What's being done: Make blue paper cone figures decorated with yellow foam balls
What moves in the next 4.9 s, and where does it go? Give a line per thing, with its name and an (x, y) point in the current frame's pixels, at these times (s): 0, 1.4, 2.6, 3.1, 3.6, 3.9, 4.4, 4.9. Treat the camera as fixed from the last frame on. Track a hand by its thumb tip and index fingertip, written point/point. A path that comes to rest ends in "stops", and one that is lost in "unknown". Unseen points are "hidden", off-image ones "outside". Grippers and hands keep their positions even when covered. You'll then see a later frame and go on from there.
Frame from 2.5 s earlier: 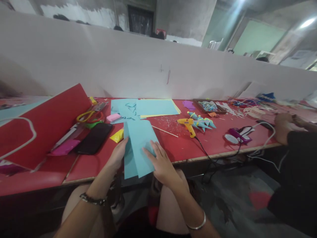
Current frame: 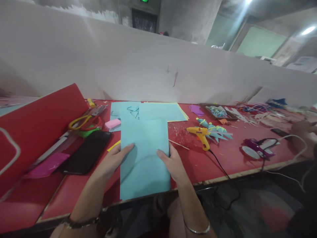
left hand: (137, 144)/(136, 145) (142, 150)/(140, 147) (141, 150)/(139, 151) (140, 148)/(138, 152) (139, 148)/(138, 154) (139, 148)/(138, 153) (138, 147)/(137, 154) (136, 145)/(135, 156)
right hand: (157, 150)/(159, 139) (160, 149)/(159, 141) (159, 151)/(157, 143) (158, 151)/(157, 144) (158, 151)/(157, 145) (159, 151)/(157, 147) (158, 151)/(156, 150) (157, 152)/(155, 154)

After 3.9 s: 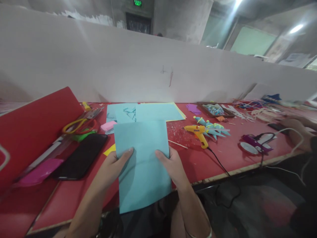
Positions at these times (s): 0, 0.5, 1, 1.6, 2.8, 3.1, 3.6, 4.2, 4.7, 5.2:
light blue paper sheets: (143, 163) (143, 162) (141, 165) (141, 166) (142, 167) (142, 168) (143, 164) (142, 174) (138, 195) (144, 166)
left hand: (135, 150)/(135, 155) (134, 148)/(133, 156) (132, 146)/(131, 158) (132, 147)/(130, 160) (136, 150)/(134, 158) (134, 149)/(133, 160) (135, 149)/(134, 160) (142, 154)/(127, 169) (147, 165)/(130, 165) (140, 149)/(136, 149)
right hand: (155, 151)/(153, 147) (155, 152)/(153, 151) (153, 152)/(152, 155) (154, 152)/(153, 155) (155, 150)/(153, 154) (155, 150)/(153, 155) (155, 151)/(154, 150) (173, 142)/(179, 122) (161, 153)/(167, 162) (166, 149)/(168, 151)

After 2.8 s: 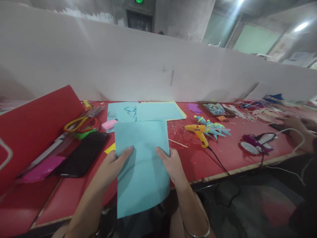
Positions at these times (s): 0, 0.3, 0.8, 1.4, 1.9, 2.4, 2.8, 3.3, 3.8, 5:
light blue paper sheets: (142, 165) (142, 166) (144, 162) (142, 172) (138, 192) (144, 165) (142, 163) (145, 157) (146, 160) (147, 160)
left hand: (136, 149)/(135, 156) (134, 147)/(134, 158) (136, 148)/(134, 158) (143, 152)/(127, 166) (148, 163)/(130, 163) (140, 147)/(137, 147) (164, 170)/(168, 160) (154, 174)/(164, 168) (130, 204)/(144, 184) (105, 209)/(122, 197)
right hand: (156, 148)/(153, 153) (155, 148)/(153, 153) (155, 149)/(154, 149) (173, 140)/(179, 120) (161, 152)/(167, 161) (166, 148)/(168, 149) (166, 146)/(168, 147) (167, 144)/(168, 145) (168, 144)/(168, 145) (132, 222)/(133, 190)

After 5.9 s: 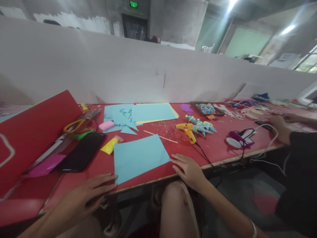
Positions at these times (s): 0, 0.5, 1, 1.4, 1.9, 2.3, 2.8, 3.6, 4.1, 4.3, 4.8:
light blue paper sheets: (140, 158) (137, 157) (141, 154) (143, 140) (129, 151) (122, 164) (123, 163) (118, 170) (126, 165) (124, 163) (123, 170)
left hand: (100, 194)/(117, 187) (119, 187)/(121, 189) unknown
right hand: (174, 166)/(170, 160) (148, 180)/(142, 169) (119, 165)/(116, 159) (127, 133)/(123, 134) (134, 134)/(131, 137) (138, 139)/(136, 143) (150, 139)/(150, 142) (136, 144)/(134, 149) (147, 141)/(146, 145) (149, 140)/(148, 144) (147, 144)/(145, 147)

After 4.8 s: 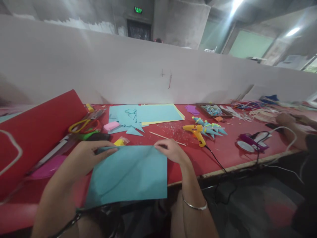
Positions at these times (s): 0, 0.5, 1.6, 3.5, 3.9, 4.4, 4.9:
light blue paper sheets: (130, 174) (134, 176) (130, 170) (119, 141) (130, 149) (142, 150) (141, 152)
left hand: (118, 149)/(116, 151) (131, 149)/(132, 151) (121, 141)/(123, 136) (90, 136)/(89, 142) (127, 146)/(122, 154) (141, 162)/(131, 153) (143, 166)/(131, 152)
right hand: (155, 146)/(153, 149) (141, 151)/(137, 154) (150, 145)/(149, 149) (160, 135)/(159, 131) (116, 185)/(129, 143) (126, 185)/(138, 151) (132, 183)/(140, 159)

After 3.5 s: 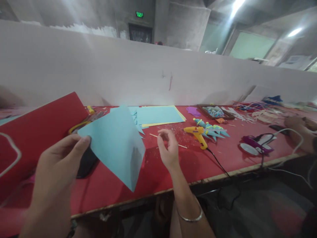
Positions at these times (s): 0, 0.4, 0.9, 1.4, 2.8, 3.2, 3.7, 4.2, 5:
light blue paper sheets: (118, 144) (128, 152) (141, 154) (140, 156) (132, 170) (138, 176) (134, 175) (127, 185) (125, 188)
left hand: (88, 139)/(88, 145) (125, 150)/(120, 158) (139, 167)/(130, 157) (141, 171)/(130, 156) (69, 143)/(64, 126) (108, 144)/(106, 130) (119, 138)/(118, 141) (120, 141)/(119, 148) (113, 137)/(106, 150)
right hand: (160, 137)/(159, 133) (112, 191)/(128, 147) (123, 191)/(137, 155) (129, 189)/(139, 163) (176, 133)/(175, 136) (161, 140)/(164, 145) (163, 139)/(163, 142) (164, 140)/(163, 147) (157, 140)/(158, 148)

